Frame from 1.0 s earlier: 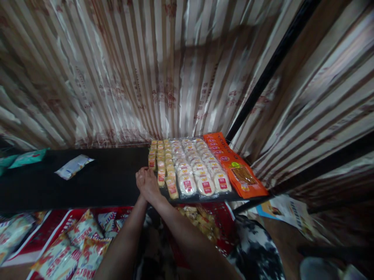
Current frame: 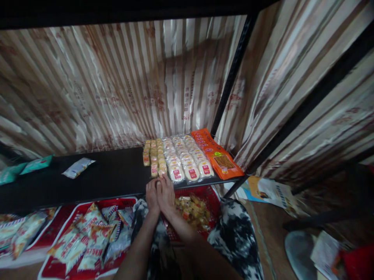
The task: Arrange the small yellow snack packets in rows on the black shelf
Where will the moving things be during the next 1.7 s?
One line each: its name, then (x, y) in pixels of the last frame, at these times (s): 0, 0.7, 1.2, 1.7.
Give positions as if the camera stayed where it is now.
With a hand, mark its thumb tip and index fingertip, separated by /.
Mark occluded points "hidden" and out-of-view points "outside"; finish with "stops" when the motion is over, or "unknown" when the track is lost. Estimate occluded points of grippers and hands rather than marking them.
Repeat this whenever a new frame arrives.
left hand: (159, 184)/(160, 181) (161, 183)/(160, 176) (162, 183)/(159, 177) (160, 192)/(160, 187)
right hand: (157, 184)/(153, 179) (166, 183)/(163, 178) (167, 185)/(163, 179) (178, 194)/(173, 189)

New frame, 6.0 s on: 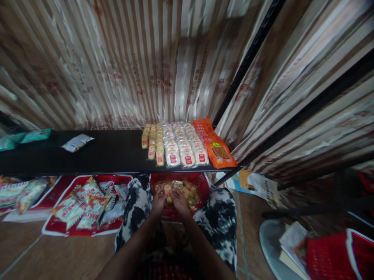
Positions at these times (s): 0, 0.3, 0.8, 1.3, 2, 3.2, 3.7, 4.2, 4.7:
small yellow snack packet with red label: (168, 191) (167, 192) (162, 190) (157, 183) (148, 174) (141, 162) (141, 160) (141, 154) (141, 150)
left hand: (168, 193)/(166, 190) (167, 189)/(165, 192) (160, 185)/(160, 190) (157, 184)/(156, 184) (147, 175)/(147, 175) (140, 165)/(139, 165) (140, 164)/(139, 162) (138, 159)/(139, 157) (140, 154)/(140, 152)
right hand: (169, 191)/(171, 190) (168, 191)/(170, 191) (163, 187)/(164, 188) (159, 182)/(159, 181) (149, 175)/(149, 173) (144, 166)/(144, 164) (143, 166)/(144, 161) (144, 165)/(142, 158) (142, 158)/(141, 154)

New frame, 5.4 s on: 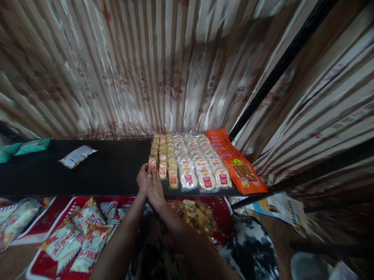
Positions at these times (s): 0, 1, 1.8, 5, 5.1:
left hand: (150, 169)/(150, 165) (150, 171)/(149, 166) (149, 170)/(151, 167) (191, 240)/(194, 235) unknown
right hand: (149, 175)/(150, 168) (149, 176)/(149, 167) (149, 175)/(151, 168) (192, 236)/(190, 233) unknown

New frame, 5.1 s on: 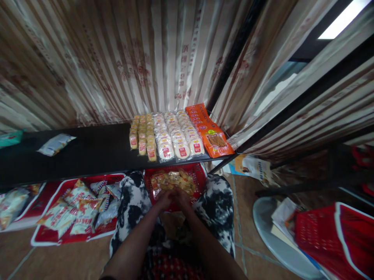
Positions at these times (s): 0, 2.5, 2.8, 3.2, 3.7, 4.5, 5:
small yellow snack packet with red label: hidden hidden (174, 187) (173, 188) (172, 189) (166, 186) (163, 184)

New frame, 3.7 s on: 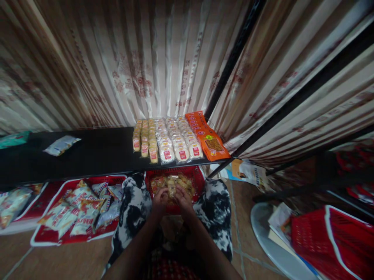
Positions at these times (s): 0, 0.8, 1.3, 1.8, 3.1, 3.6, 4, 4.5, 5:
small yellow snack packet with red label: (172, 191) (167, 187) (164, 185) (164, 187) (149, 171) (139, 163) (135, 158) (134, 152) (134, 148)
right hand: (175, 192)/(175, 185) (167, 195)/(167, 183) (168, 195)/(165, 185) (169, 192)/(168, 185) (154, 178)/(154, 175) (146, 172)/(142, 166) (139, 169)/(137, 161) (137, 166)/(133, 157) (137, 161)/(132, 154)

